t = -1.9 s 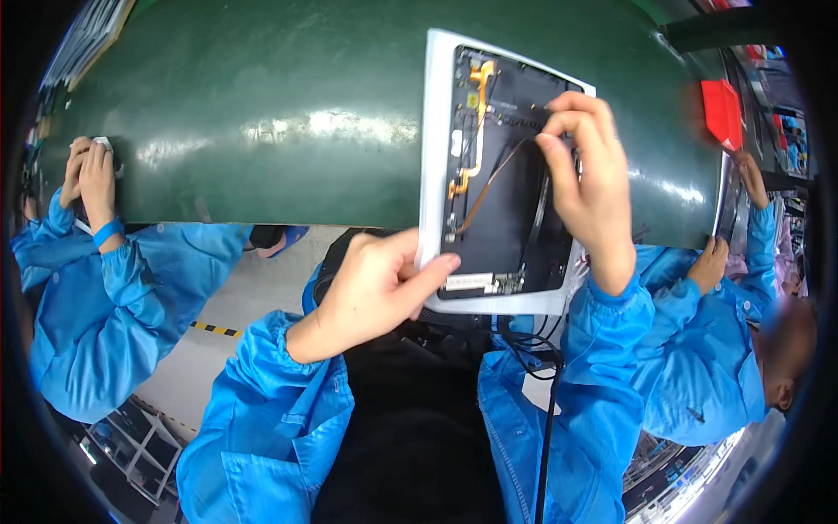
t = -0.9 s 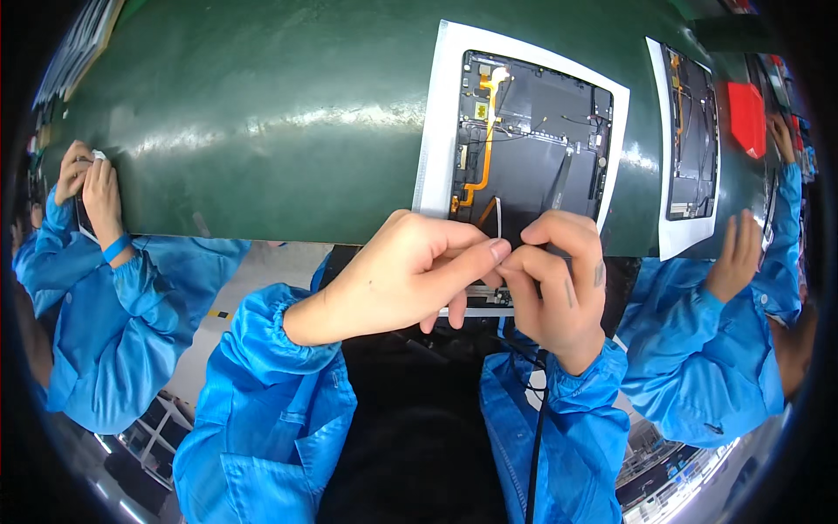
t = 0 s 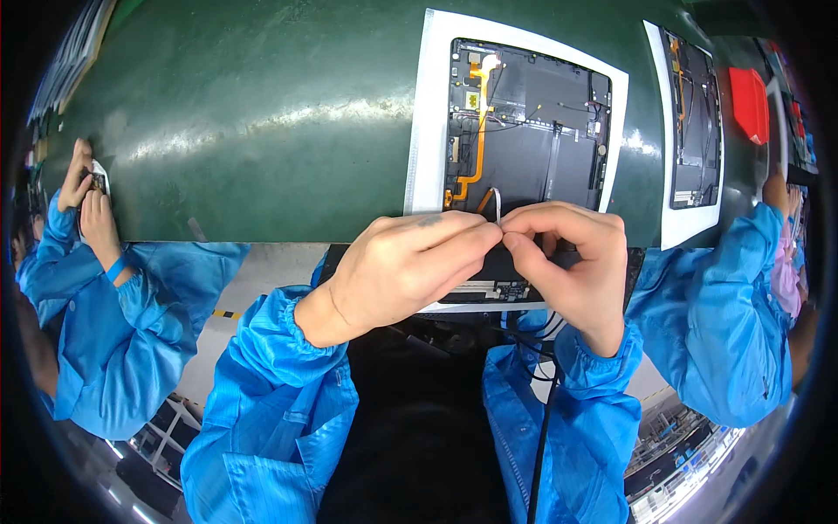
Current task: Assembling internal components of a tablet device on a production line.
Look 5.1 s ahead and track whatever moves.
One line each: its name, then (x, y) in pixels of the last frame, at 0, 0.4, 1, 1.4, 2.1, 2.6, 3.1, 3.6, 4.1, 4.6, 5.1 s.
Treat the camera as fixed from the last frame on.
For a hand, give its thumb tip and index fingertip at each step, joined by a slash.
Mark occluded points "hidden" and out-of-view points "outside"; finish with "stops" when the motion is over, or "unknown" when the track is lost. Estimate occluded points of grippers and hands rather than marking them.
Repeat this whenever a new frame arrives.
left hand: (473, 253)/(489, 230) (473, 239)/(488, 230) (479, 253)/(478, 247) (504, 214)/(506, 205) (478, 241)/(507, 202) (465, 245)/(504, 205) (476, 231)/(517, 183) (488, 212)/(531, 155) (498, 232)/(526, 185) (525, 296)/(538, 292) (488, 356)/(515, 339)
right hand: (513, 236)/(512, 226) (521, 224)/(516, 217) (634, 302)/(638, 285) (533, 218)/(533, 190) (553, 145)/(562, 133) (545, 146)/(554, 135) (541, 145)/(556, 135) (545, 139)/(557, 127) (580, 143)/(594, 129) (538, 319)/(545, 327) (483, 372)/(495, 380)

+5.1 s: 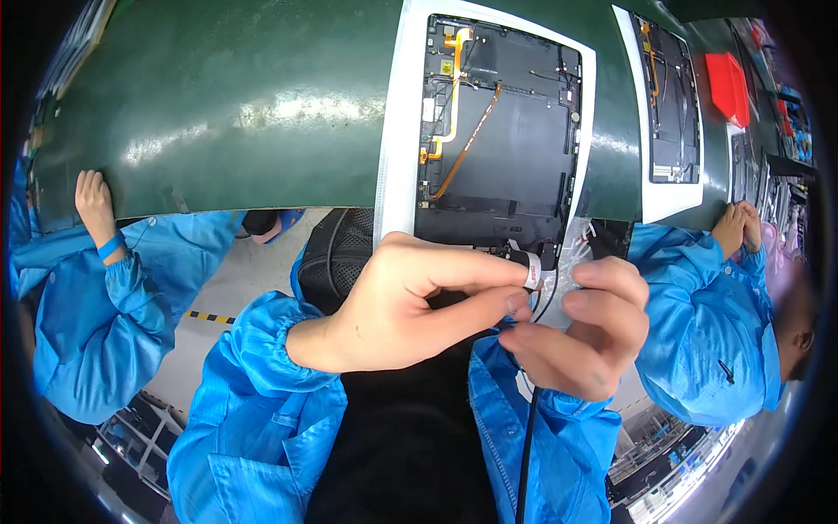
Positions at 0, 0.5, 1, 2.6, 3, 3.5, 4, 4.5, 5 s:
left hand: (500, 306)/(524, 285) (479, 300)/(509, 279) (477, 319)/(507, 297) (451, 263)/(466, 219) (453, 273)/(490, 243) (450, 278)/(483, 248) (456, 272)/(483, 238) (469, 245)/(497, 202) (475, 220)/(498, 175)
right hand: (496, 326)/(515, 321) (517, 287)/(523, 276) (544, 268)/(547, 269) (536, 101)/(546, 85) (535, 108)/(547, 97) (522, 119)/(530, 107) (518, 118)/(530, 105) (526, 121)/(536, 109) (524, 123)/(533, 112)

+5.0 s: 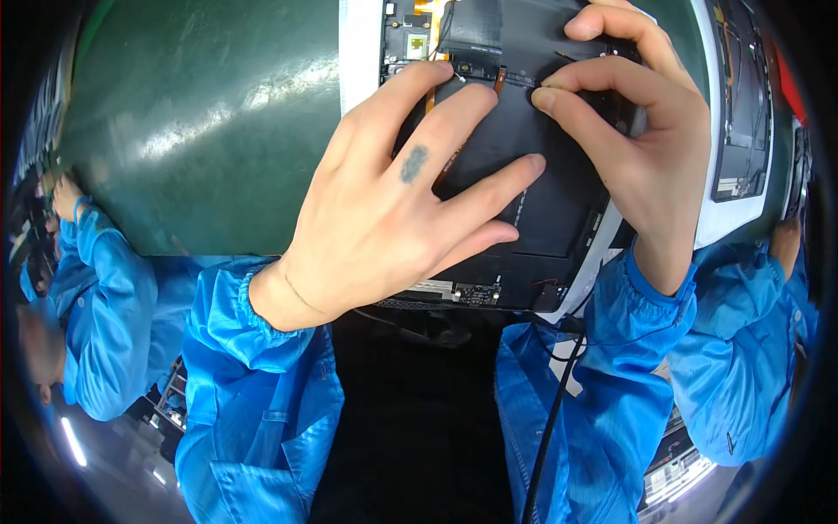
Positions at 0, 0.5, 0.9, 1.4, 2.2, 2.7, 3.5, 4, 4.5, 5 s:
open black tablet chassis on white foam sheet: (504, 144) (504, 144) (504, 144) (504, 144) (504, 144) (466, 127) (88, 213) stops
left hand: (488, 232)/(521, 176) (492, 229)/(527, 168) (494, 227)/(529, 166) (497, 203)/(536, 137) (359, 248)/(371, 205) (361, 188)/(366, 219) (399, 271)/(391, 260) (586, 273)/(583, 236) (599, 247)/(582, 212) (581, 220)/(574, 194)
right hand: (558, 109)/(572, 93) (549, 101)/(563, 87) (552, 95)/(566, 81) (575, 73)/(582, 52) (575, 52)/(582, 50) (513, 93)/(516, 72) outside outside (462, 36)/(460, 18) (503, 5)/outside

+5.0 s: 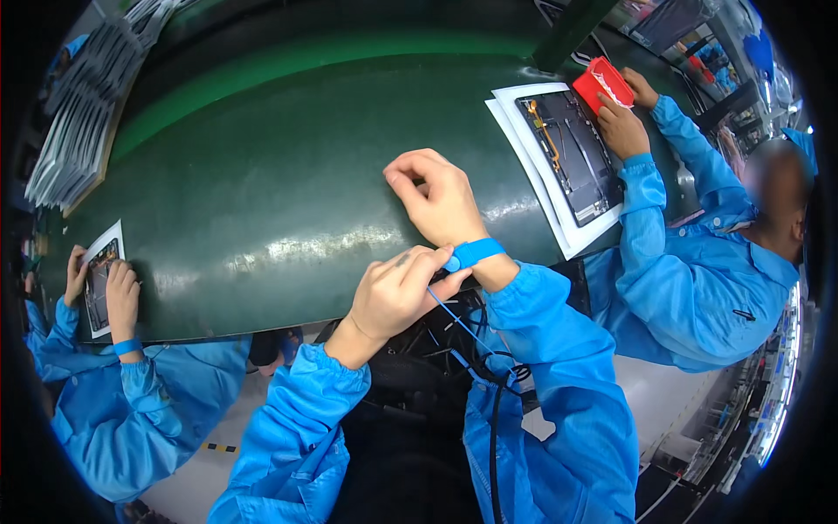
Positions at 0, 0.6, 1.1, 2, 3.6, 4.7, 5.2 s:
left hand: (463, 271)/(446, 253) (474, 283)/(463, 246) (495, 297)/(509, 302) (460, 324)/(465, 340) (497, 314)/(482, 306) (310, 102)/(326, 123) (395, 191)/(394, 189)
right hand: (392, 176)/(388, 172) (473, 141)/(462, 139) (496, 120)/(481, 121) (439, 201)/(450, 198) (354, 220)/(354, 217) (320, 338)/(323, 317) (369, 301)/(378, 288)

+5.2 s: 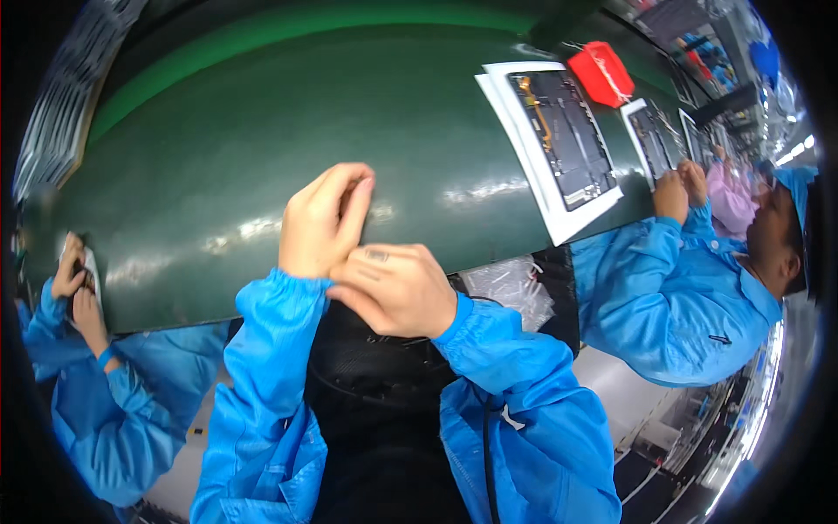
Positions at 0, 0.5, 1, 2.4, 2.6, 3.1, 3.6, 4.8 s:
open black tablet chassis on white foam sheet: (563, 136) (563, 136) (566, 138) (405, 221) (362, 261) (345, 252) stops
left hand: (366, 180)/(367, 177) (449, 204)/(454, 207) (511, 232)/(510, 229) (382, 279)/(380, 269) (348, 319)/(339, 299) (311, 327)/(316, 325) (345, 324)/(356, 322) (326, 325)/(331, 319)
right hand: (336, 293)/(345, 280) (567, 250)/(573, 219) (565, 243)/(566, 229) (466, 242)/(467, 224) (370, 210)/(371, 193) (345, 224)/(343, 216) (363, 327)/(352, 310) (473, 230)/(466, 225)

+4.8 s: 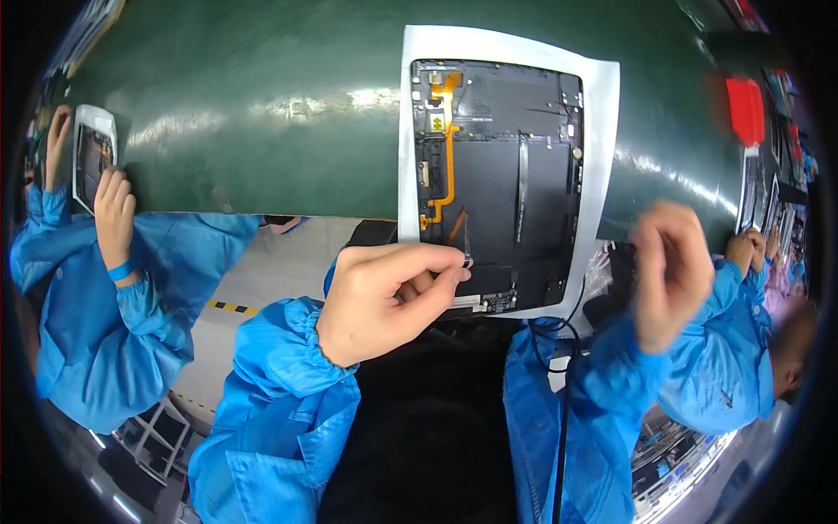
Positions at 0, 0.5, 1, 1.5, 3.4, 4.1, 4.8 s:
left hand: (447, 271)/(455, 264) (478, 263)/(475, 261) (456, 259)/(471, 219) (444, 269)/(475, 233) (468, 227)/(510, 162) (511, 329)/(525, 304) (471, 326)/(495, 312)
right hand: (645, 228)/(645, 222) (500, 255)/(493, 216) (541, 184)/(543, 173) (530, 160)/(542, 153) (560, 153)/(567, 133) (516, 339)/(530, 339) (517, 300)/(526, 300)

